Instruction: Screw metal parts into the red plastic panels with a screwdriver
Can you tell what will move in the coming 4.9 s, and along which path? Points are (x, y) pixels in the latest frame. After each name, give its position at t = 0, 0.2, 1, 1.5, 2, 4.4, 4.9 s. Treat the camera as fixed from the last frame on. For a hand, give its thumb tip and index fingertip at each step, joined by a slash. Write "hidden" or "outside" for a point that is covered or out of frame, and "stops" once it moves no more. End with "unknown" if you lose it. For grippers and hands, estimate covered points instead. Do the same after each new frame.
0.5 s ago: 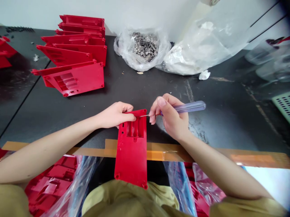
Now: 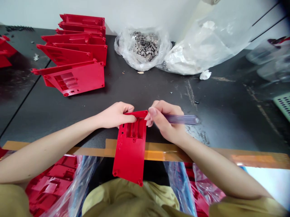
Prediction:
red plastic panel: (130, 148) (131, 148) (132, 144) (135, 143) (134, 147) (137, 145) (137, 146)
purple-handled screwdriver: (171, 119) (175, 118) (169, 123) (170, 120) (179, 91) (139, 105) (139, 105)
left hand: (135, 120)/(126, 118) (135, 120)/(125, 117) (135, 121)/(125, 118) (135, 121)/(125, 116) (139, 126)/(126, 117) (135, 123)/(128, 117) (136, 125)/(128, 118)
right hand: (149, 109)/(153, 122) (152, 108)/(155, 122) (146, 110)/(152, 125) (148, 108)/(152, 123) (169, 82)/(172, 91) (202, 52)/(203, 56) (228, 27)/(229, 25)

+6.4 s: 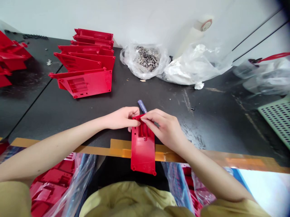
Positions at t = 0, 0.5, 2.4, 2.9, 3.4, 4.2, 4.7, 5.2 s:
purple-handled screwdriver: (143, 108) (143, 108) (187, 119) hidden hidden (171, 131) (169, 134) (168, 137)
right hand: (145, 120)/(141, 120) (144, 120)/(142, 119) (190, 110)/(179, 122) unknown

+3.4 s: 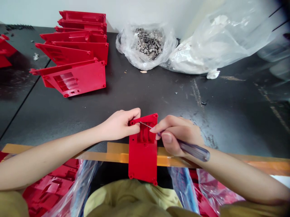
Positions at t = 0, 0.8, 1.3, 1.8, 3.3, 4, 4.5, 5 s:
red plastic panel: (143, 149) (144, 150) (143, 151) (143, 151) (144, 150) outside hidden (141, 144)
purple-handled screwdriver: hidden (178, 140) (175, 144) (173, 147) (207, 132) (218, 186) hidden (216, 168)
small metal part: (141, 122) (141, 122) (141, 123) (141, 123) (143, 121) (161, 157) hidden hidden
left hand: (138, 126)/(131, 124) (137, 125)/(131, 123) (137, 127)/(131, 124) (137, 129)/(131, 124) (140, 124)/(132, 122) (153, 155)/(137, 155) unknown

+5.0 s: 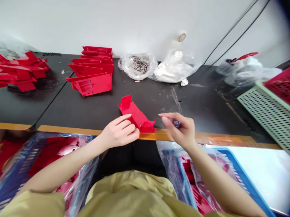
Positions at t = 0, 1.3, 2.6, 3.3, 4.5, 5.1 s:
red plastic panel: (135, 116) (131, 111) (131, 110) (133, 111) stops
purple-handled screwdriver: (175, 124) (155, 121) (157, 119) (156, 119) (154, 124) (154, 124)
left hand: (134, 126)/(134, 132) (134, 130)/(132, 118) (132, 125)/(133, 118) (142, 124)/(139, 116) (136, 121)/(131, 116) (139, 119)/(132, 115)
right hand: (162, 119)/(158, 117) (152, 124)/(151, 122) (157, 121)/(154, 119) (155, 123)/(150, 122) (151, 125)/(149, 122) (150, 123)/(149, 123)

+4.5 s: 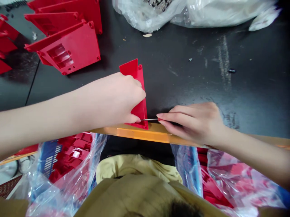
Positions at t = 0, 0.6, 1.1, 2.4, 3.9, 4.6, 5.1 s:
left hand: (137, 115)/(130, 107) (140, 113)/(132, 104) (134, 114)/(133, 102) unknown
right hand: (161, 121)/(159, 117) (160, 119)/(158, 116) (161, 118)/(162, 119) (156, 120)/(161, 122) (156, 118)/(161, 122) (155, 117)/(160, 123) (153, 117)/(163, 125)

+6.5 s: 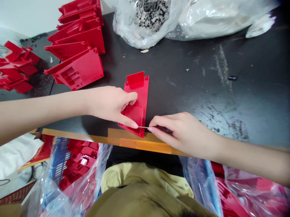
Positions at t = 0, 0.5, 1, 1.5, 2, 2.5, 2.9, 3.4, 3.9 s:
purple-handled screwdriver: (162, 128) (160, 128) (160, 126) (164, 121) (159, 127) (159, 127) (158, 128) (163, 126) (153, 129)
left hand: (136, 125)/(126, 109) (137, 126)/(127, 110) (136, 124)/(127, 110) (137, 110)/(126, 100) (136, 127)/(130, 107) (136, 126)/(129, 107) (136, 126)/(129, 107) (124, 116)/(124, 103) (124, 132)/(131, 107)
right hand: (152, 127)/(152, 132) (150, 126)/(156, 131) (150, 124)/(155, 129) (153, 121)/(158, 128) (149, 126)/(152, 131) (149, 125)/(151, 133) (148, 126)/(153, 136) (150, 128)/(152, 127) (144, 128)/(147, 131)

